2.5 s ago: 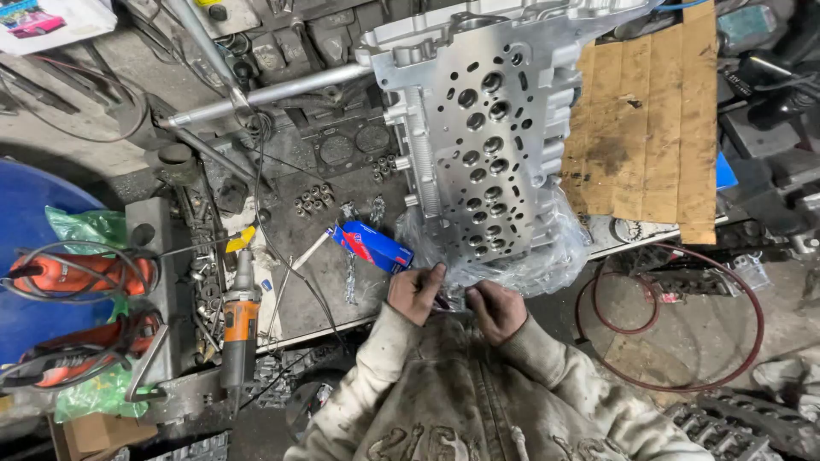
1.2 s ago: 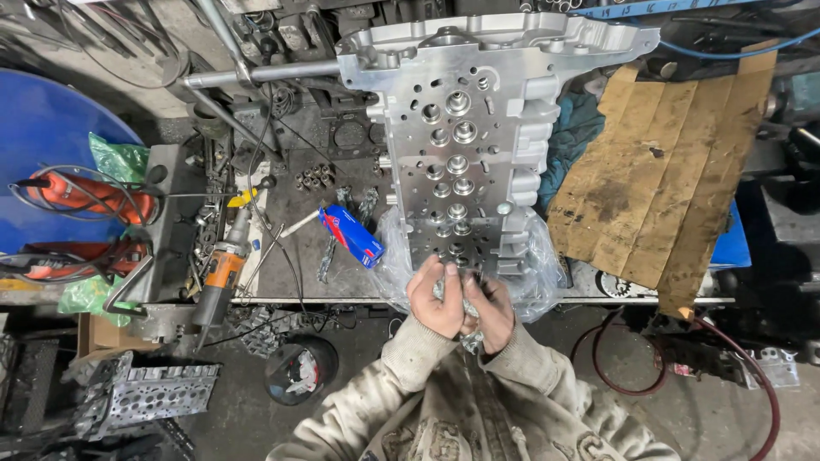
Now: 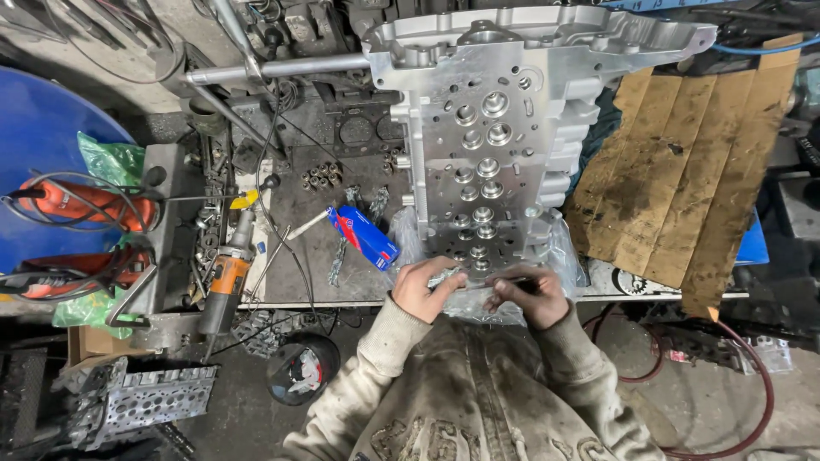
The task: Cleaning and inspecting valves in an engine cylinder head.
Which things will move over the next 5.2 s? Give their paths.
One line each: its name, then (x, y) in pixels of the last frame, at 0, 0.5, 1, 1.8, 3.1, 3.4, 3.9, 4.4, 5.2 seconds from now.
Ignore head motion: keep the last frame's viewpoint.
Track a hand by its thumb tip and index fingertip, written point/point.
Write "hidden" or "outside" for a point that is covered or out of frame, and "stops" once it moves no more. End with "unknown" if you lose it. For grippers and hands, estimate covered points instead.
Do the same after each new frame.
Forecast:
steel engine valve: (477, 283) (463, 242) (432, 259) (470, 133) (456, 107) stops
steel engine valve: (338, 262) (338, 262) (338, 262) (338, 262) (410, 274) (429, 273) (447, 293) (457, 299) (466, 309)
crumpled clear plastic wrappers: (454, 280) (444, 267) (413, 252) (367, 310) (371, 276) (380, 269) (426, 279) (419, 274) (442, 294)
left hand: (463, 278)/(456, 268) (472, 271)/(459, 267) (439, 243)/(428, 246) (382, 307)/(366, 308) (383, 275)/(373, 261) (403, 265)/(391, 252) (433, 277)/(419, 270) (431, 272)/(426, 265) (457, 281)/(456, 282)
right hand: (499, 285)/(491, 282) (473, 284)/(484, 240) (449, 296)/(451, 261) (481, 156)/(482, 145) (410, 284)/(410, 256) (446, 289)/(433, 264) (449, 311)/(441, 280) (461, 274)/(460, 309) (481, 273)/(458, 287)

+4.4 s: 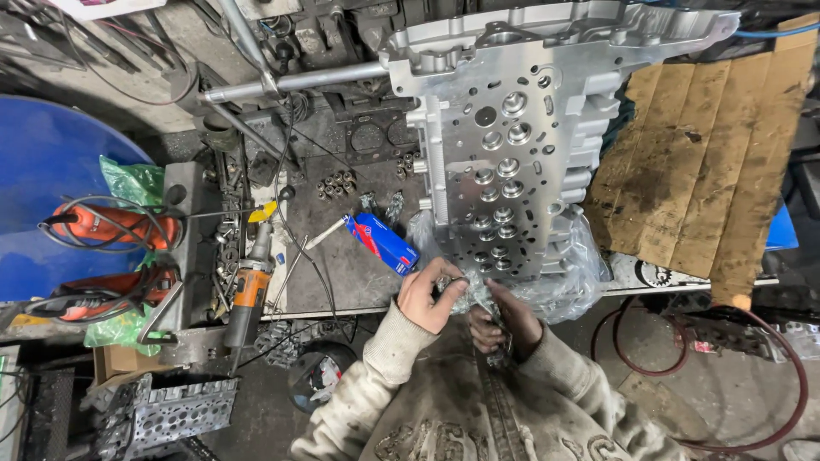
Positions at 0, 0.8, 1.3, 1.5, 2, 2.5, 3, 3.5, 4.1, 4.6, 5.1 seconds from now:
blue and red carton: (382, 243) (382, 243) (382, 243) (382, 243) (382, 243) (382, 243) (382, 243) (382, 243) (382, 243) (339, 277) (345, 274)
steel engine valve: (484, 307) (494, 318) (525, 256) (533, 265) (479, 275) (515, 182) (511, 156) (506, 157) (501, 138) stops
steel engine valve: (393, 205) (393, 205) (393, 205) (393, 205) (393, 205) (393, 205) (393, 205) (393, 205) (393, 205) (393, 205) (397, 223)
steel engine valve: (366, 201) (366, 201) (366, 201) (366, 201) (366, 201) (366, 201) (366, 201) (366, 201) (366, 201) (366, 201) (385, 225)
crumpled clear plastic wrappers: (451, 287) (475, 307) (459, 314) (451, 310) (460, 301) (467, 352) (469, 368) (453, 374) (425, 348) (329, 300) (347, 281)
left hand: (463, 284)/(457, 277) (491, 293)/(488, 294) (471, 302)/(459, 305) (476, 306)/(466, 280) (478, 298)/(463, 276) (478, 375)/(466, 346) (450, 362)/(469, 353) (443, 382)/(452, 363) (429, 360)/(420, 345) (334, 305)/(330, 285) (349, 284)/(352, 283)
right hand: (491, 284)/(492, 319) (511, 282)/(487, 297) (563, 225)/(541, 241) (569, 227)/(547, 244) (499, 279)/(506, 255) (510, 188)/(515, 175) (506, 160)/(510, 148) (500, 160)/(512, 154) (435, 219)/(442, 190) (362, 301)/(356, 277) (391, 247)/(404, 233)

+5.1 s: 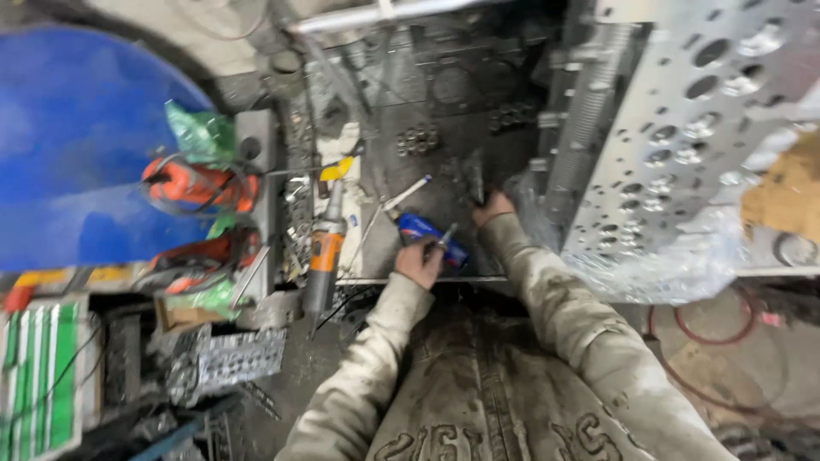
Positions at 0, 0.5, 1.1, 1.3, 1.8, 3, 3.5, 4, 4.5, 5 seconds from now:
steel engine valve: (477, 182) (528, 259) (550, 260) (535, 261) (519, 240) (616, 285) (621, 262) (602, 277) (611, 265) (603, 251)
steel engine valve: (466, 184) (535, 266) (552, 268) (536, 265) (512, 239) (625, 285) (576, 319) (571, 309) (591, 308) (589, 296)
crumpled clear plastic wrappers: (436, 247) (510, 258) (539, 263) (528, 258) (502, 236) (600, 280) (573, 314) (563, 303) (580, 305) (579, 294)
left hand: (438, 251)/(440, 249) (519, 256)/(502, 242) (547, 259)/(536, 246) (531, 250)/(523, 246) (540, 255)/(527, 203) (618, 260)/(612, 267) (574, 293)/(579, 288) (594, 314)/(559, 285) (608, 311)/(582, 286) (607, 293)/(583, 274)
right hand: (470, 208)/(484, 194) (531, 274)/(543, 256) (545, 275)/(540, 256) (548, 264)/(536, 265) (532, 253)/(527, 233) (611, 248)/(604, 271) (662, 220)/(627, 250) (609, 258)/(587, 245) (610, 272)/(653, 218) (626, 295)/(628, 280)

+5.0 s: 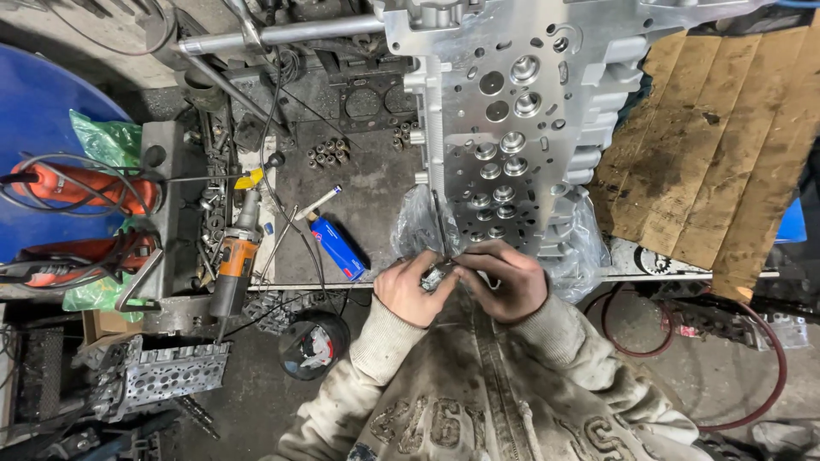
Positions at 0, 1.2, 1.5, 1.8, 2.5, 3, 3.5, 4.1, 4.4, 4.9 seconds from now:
steel engine valve: (442, 233) (483, 179) (490, 177) (474, 154) stops
steel engine valve: (433, 275) (365, 246) (376, 269) (392, 274) (438, 255) (442, 266) (447, 266) (432, 263) (427, 273) (443, 259)
crumpled clear plastic wrappers: (433, 277) (365, 246) (375, 272) (390, 277) (426, 251) (421, 264) (427, 263) (401, 256) (407, 261) (424, 269)
left hand: (455, 274)/(438, 258) (369, 253)/(360, 226) (381, 266)/(384, 255) (404, 272)/(410, 263) (454, 262)/(438, 242) (434, 245)/(424, 253) (435, 237)/(422, 252) (424, 256)/(422, 250) (435, 276)/(437, 264) (441, 257)/(432, 246)
right hand: (462, 272)/(461, 257) (496, 201)/(497, 189) (496, 183)/(504, 172) (477, 190)/(489, 165) (453, 284)/(453, 285) (452, 269)/(446, 290) (453, 268)/(446, 284) (461, 253)/(454, 280) (444, 285)/(466, 283) (462, 258)/(468, 294)

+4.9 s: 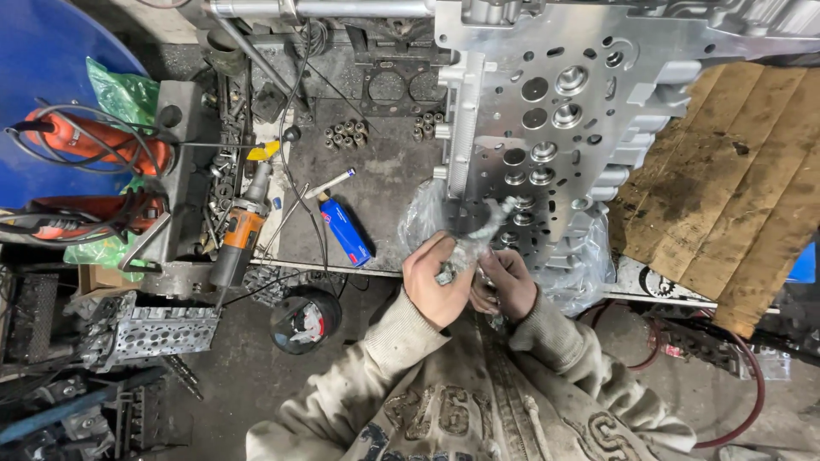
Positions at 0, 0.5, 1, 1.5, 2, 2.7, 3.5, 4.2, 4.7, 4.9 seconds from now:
steel engine valve: (469, 257) (479, 264) (461, 260) (401, 260) (373, 272) (375, 262) (396, 231) (397, 297) (395, 285) (448, 289)
crumpled clear plastic wrappers: (451, 266) (470, 272) (446, 256) (362, 254) (315, 263) (309, 266) (343, 187) (343, 170) stops
clear plastic valve sleeve: hidden hidden hidden hidden hidden hidden (392, 225) (395, 293) (396, 287) (428, 283)
left hand: (470, 256)/(461, 244) (482, 276)/(480, 257) (451, 257)/(445, 237) (390, 259)/(391, 243) (362, 274)/(365, 260) (356, 237)/(347, 244) (352, 198)/(349, 179) (394, 317)/(389, 298) (375, 296)/(373, 272) (346, 259)/(338, 249)
right hand: (487, 259)/(488, 295) (483, 286)/(478, 279) (468, 262)/(472, 258) (417, 271)/(426, 269) (394, 283)/(396, 273) (391, 266)/(389, 265) (407, 233)/(418, 249) (395, 304)/(391, 302) (422, 288)/(423, 308) (460, 277)/(453, 297)

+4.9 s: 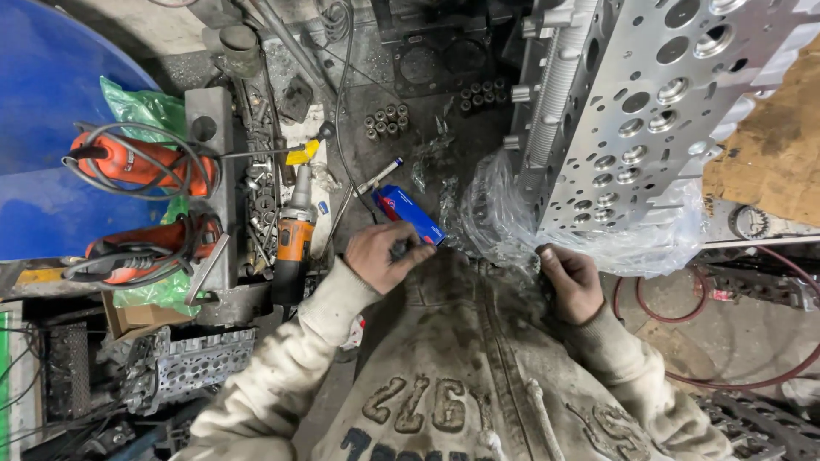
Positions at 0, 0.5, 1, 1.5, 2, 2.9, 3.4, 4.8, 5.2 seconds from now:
steel engine valve: (533, 266) (503, 266) (509, 262) (494, 262) (484, 268) (471, 290) (481, 307) (490, 310) (524, 282)
clear plastic valve sleeve: (510, 262) (501, 262) (504, 262) (490, 268) (481, 272) (474, 303) (430, 263) (445, 292) (436, 307)
left hand: (431, 247)/(417, 238) (511, 269)/(497, 248) (495, 263)/(484, 253) (488, 248)/(478, 244) (498, 257)/(492, 258) (461, 266)/(452, 256) (485, 343)/(464, 287) (477, 331)/(451, 332) (415, 313)/(398, 307)
right hand: (545, 253)/(538, 274) (526, 257)/(526, 255) (536, 254)/(541, 247) (508, 272)/(512, 259) (490, 288)/(483, 271) (479, 284)/(467, 291) (494, 307)/(486, 304) (486, 306)/(484, 325) (526, 270)/(512, 286)

